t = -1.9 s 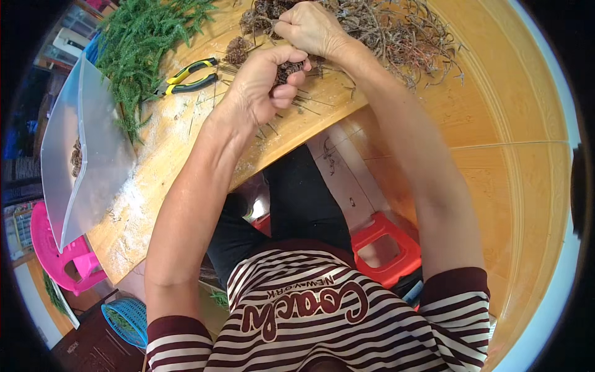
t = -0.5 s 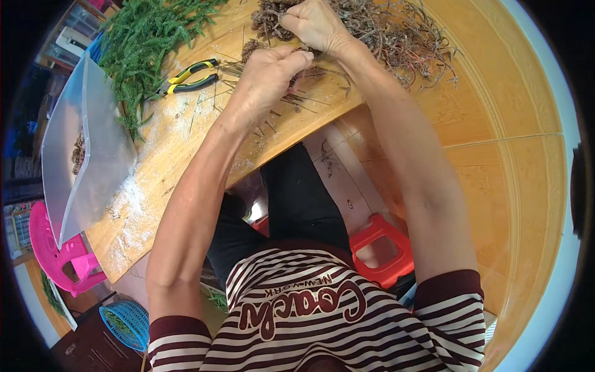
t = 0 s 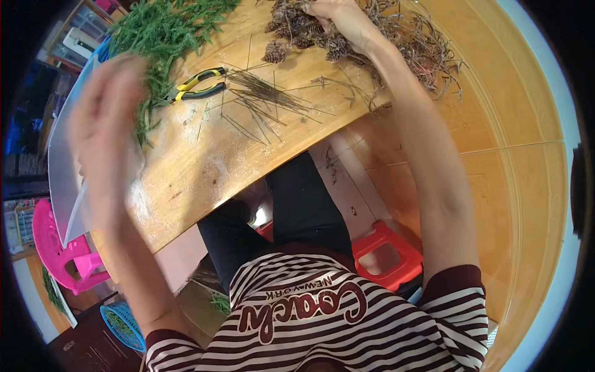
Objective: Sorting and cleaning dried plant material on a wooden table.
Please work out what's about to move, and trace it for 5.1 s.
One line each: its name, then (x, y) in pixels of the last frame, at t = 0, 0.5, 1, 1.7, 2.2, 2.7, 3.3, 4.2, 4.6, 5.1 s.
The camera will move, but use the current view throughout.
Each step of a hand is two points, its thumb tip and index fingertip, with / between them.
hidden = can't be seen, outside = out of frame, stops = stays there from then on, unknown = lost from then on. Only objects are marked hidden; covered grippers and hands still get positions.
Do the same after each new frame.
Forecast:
tangle of dried twigs with cones: (381, 39) (374, 42) (372, 39) (370, 41) (374, 38) (382, 36) (382, 43) (384, 49) (384, 49) (389, 50)
brown pine cone: hidden hidden hidden hidden hidden hidden (319, 51) (314, 64) (303, 58) (291, 52)
left hand: (131, 69)/(136, 55) (54, 146)/(48, 134) (284, 66)/(260, 47) (296, 37)/(294, 58) (317, 66)/(313, 93) (304, 37)/(299, 43) (321, 37)/(316, 47) (335, 42)/(335, 58) (317, 31)/(310, 44) (287, 33)/(295, 36)
right hand: (308, 10)/(328, 25) (306, 7)/(333, 21) (314, 3)/(333, 20) (294, 7)/(312, 25) (297, 12)/(315, 29) outside outside/(323, 17) outside/(318, 24) (309, 11)/(319, 23) (327, 3)/(333, 25)

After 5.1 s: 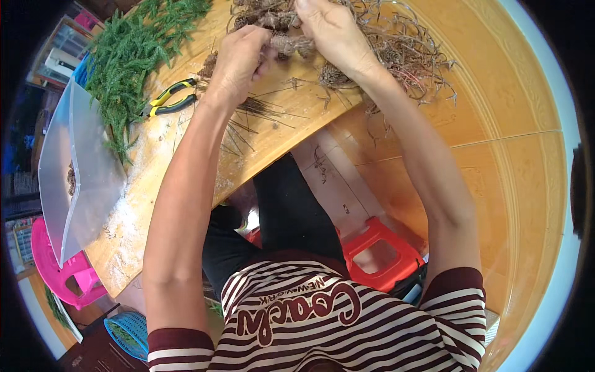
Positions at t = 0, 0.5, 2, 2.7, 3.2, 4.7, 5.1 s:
tangle of dried twigs with cones: (367, 45) (365, 52) (363, 56) (370, 63) (371, 66) (368, 52) (361, 52)
brown pine cone: (264, 56) (257, 70) hidden hidden hidden hidden hidden
left hand: (258, 36)/(268, 38) (280, 38)/(286, 50) (48, 170)/(47, 167) (341, 74)/(321, 69) (314, 57)/(311, 66) (314, 90)/(322, 94) (299, 76)/(310, 89)
right hand: (295, 1)/(304, 24) (284, 2)/(296, 34) outside outside/(293, 10) outside/(294, 12) (321, 89)/(328, 83) (319, 84)/(325, 79)

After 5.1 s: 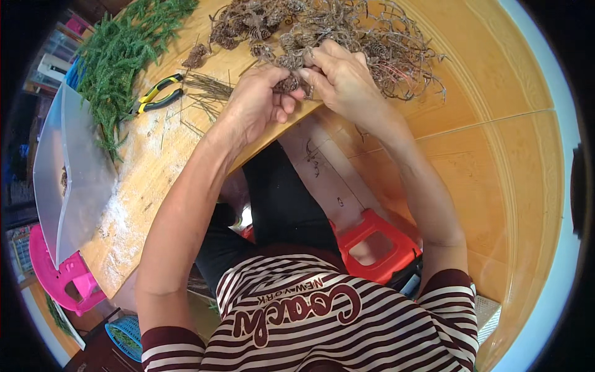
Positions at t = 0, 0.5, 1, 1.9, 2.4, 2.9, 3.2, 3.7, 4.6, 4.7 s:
tangle of dried twigs with cones: (346, 39) (346, 41) (350, 51) (349, 38) (346, 33) (346, 37) (345, 36) (336, 21) (342, 24) (343, 25)
brown pine cone: (288, 85) (291, 84) (289, 85) (285, 71) (285, 73) hidden hidden hidden hidden hidden
left hand: (285, 66)/(297, 78) (296, 57)/(305, 68) (293, 62)/(304, 68) (291, 54)/(297, 73) (293, 52)/(284, 76) (287, 59)/(284, 78) (298, 68)/(296, 90) (237, 52)/(246, 62) (284, 23)/(281, 28) (293, 21)/(289, 27)
right hand: (306, 72)/(312, 67) (317, 66)/(311, 64) (299, 54)/(313, 67) (285, 47)/(291, 54) (282, 55)/(288, 49) (278, 55)/(290, 48) (285, 50)/(294, 42) (297, 51)/(304, 47) (307, 35)/(311, 29) (306, 36)/(309, 29)

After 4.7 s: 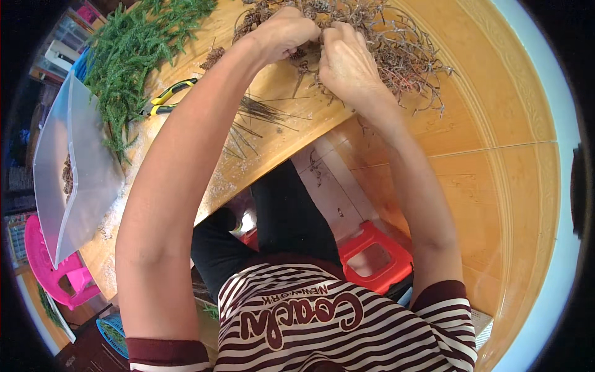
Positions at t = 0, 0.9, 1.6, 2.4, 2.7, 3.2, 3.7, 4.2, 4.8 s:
tangle of dried twigs with cones: (364, 45) (364, 51) (366, 58) (352, 51) (329, 43) (330, 38) (359, 43) (360, 62) (358, 61)
left hand: (315, 35)/(310, 41) (322, 45)/(322, 52) (287, 44)/(289, 30) (278, 53)/(283, 45) (164, 22)/(158, 24) (53, 160)/(50, 160) (277, 33)/(281, 15) (306, 33)/(295, 32) (318, 68)/(310, 75)
right hand: (327, 52)/(330, 45) (333, 34)/(321, 26) (302, 47)/(311, 47) (297, 47)/(316, 67) (313, 64)/(333, 77) (312, 76)/(328, 85) (319, 96)/(319, 89) (332, 42)/(346, 4) (318, 23)/(329, 24)

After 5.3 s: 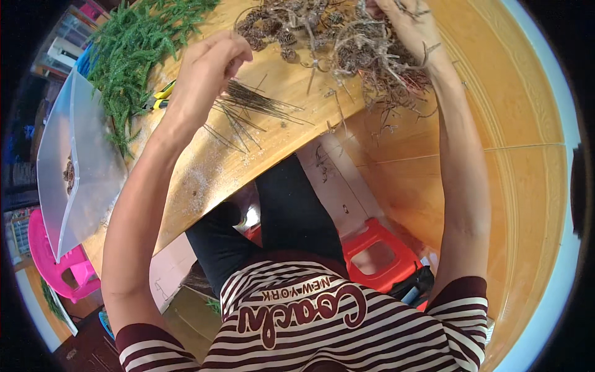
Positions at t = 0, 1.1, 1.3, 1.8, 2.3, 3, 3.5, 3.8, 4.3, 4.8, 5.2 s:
tangle of dried twigs with cones: (372, 51) (356, 58) (356, 56) (353, 54) (357, 53) (346, 55) (349, 55) (353, 59) (346, 61) (357, 64) (349, 62)
left hand: (244, 54)/(247, 63) (236, 30)/(227, 28) (220, 15)/(214, 17) (212, 27)/(207, 43) (224, 8)/(225, 29) (218, 23)/(219, 29) (279, 40)/(270, 28) (255, 33)/(252, 31) (252, 27)/(257, 19) (134, 42)/(128, 32) (54, 148)/(49, 141)
right hand: outside/(381, 14) (351, 38)/(356, 18) (374, 28)/(375, 3) (395, 27)/(428, 34) (234, 22)/(237, 18) (248, 1)/(260, 17) outside (269, 1)/outside (272, 34)/(274, 37) (262, 39)/(289, 47) (265, 26)/(280, 41)

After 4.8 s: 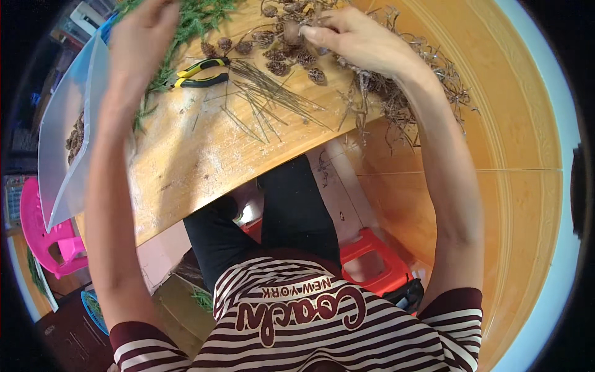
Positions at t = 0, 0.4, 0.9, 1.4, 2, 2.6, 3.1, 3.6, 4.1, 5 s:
brown pine cone: hidden hidden hidden hidden hidden hidden hidden (316, 43) (300, 45) (299, 36)
left hand: (164, 15)/(159, 5) (59, 114)/(55, 106) (302, 36)/(302, 13) (288, 28)/(280, 20) (251, 32)/(259, 32) (296, 48)/(282, 47) (311, 50)/(295, 36) (336, 51)/(308, 38) (315, 45)/(313, 38) (306, 38)/(296, 35)
right hand: (298, 34)/(320, 46) (304, 22)/(314, 39) (316, 30)/(323, 48) (308, 23)/(323, 43) (317, 25)/(320, 43) (324, 13)/(326, 38) (332, 4)/(336, 31) (349, 0)/(350, 21) (339, 51)/(318, 34) (317, 38)/(318, 34)

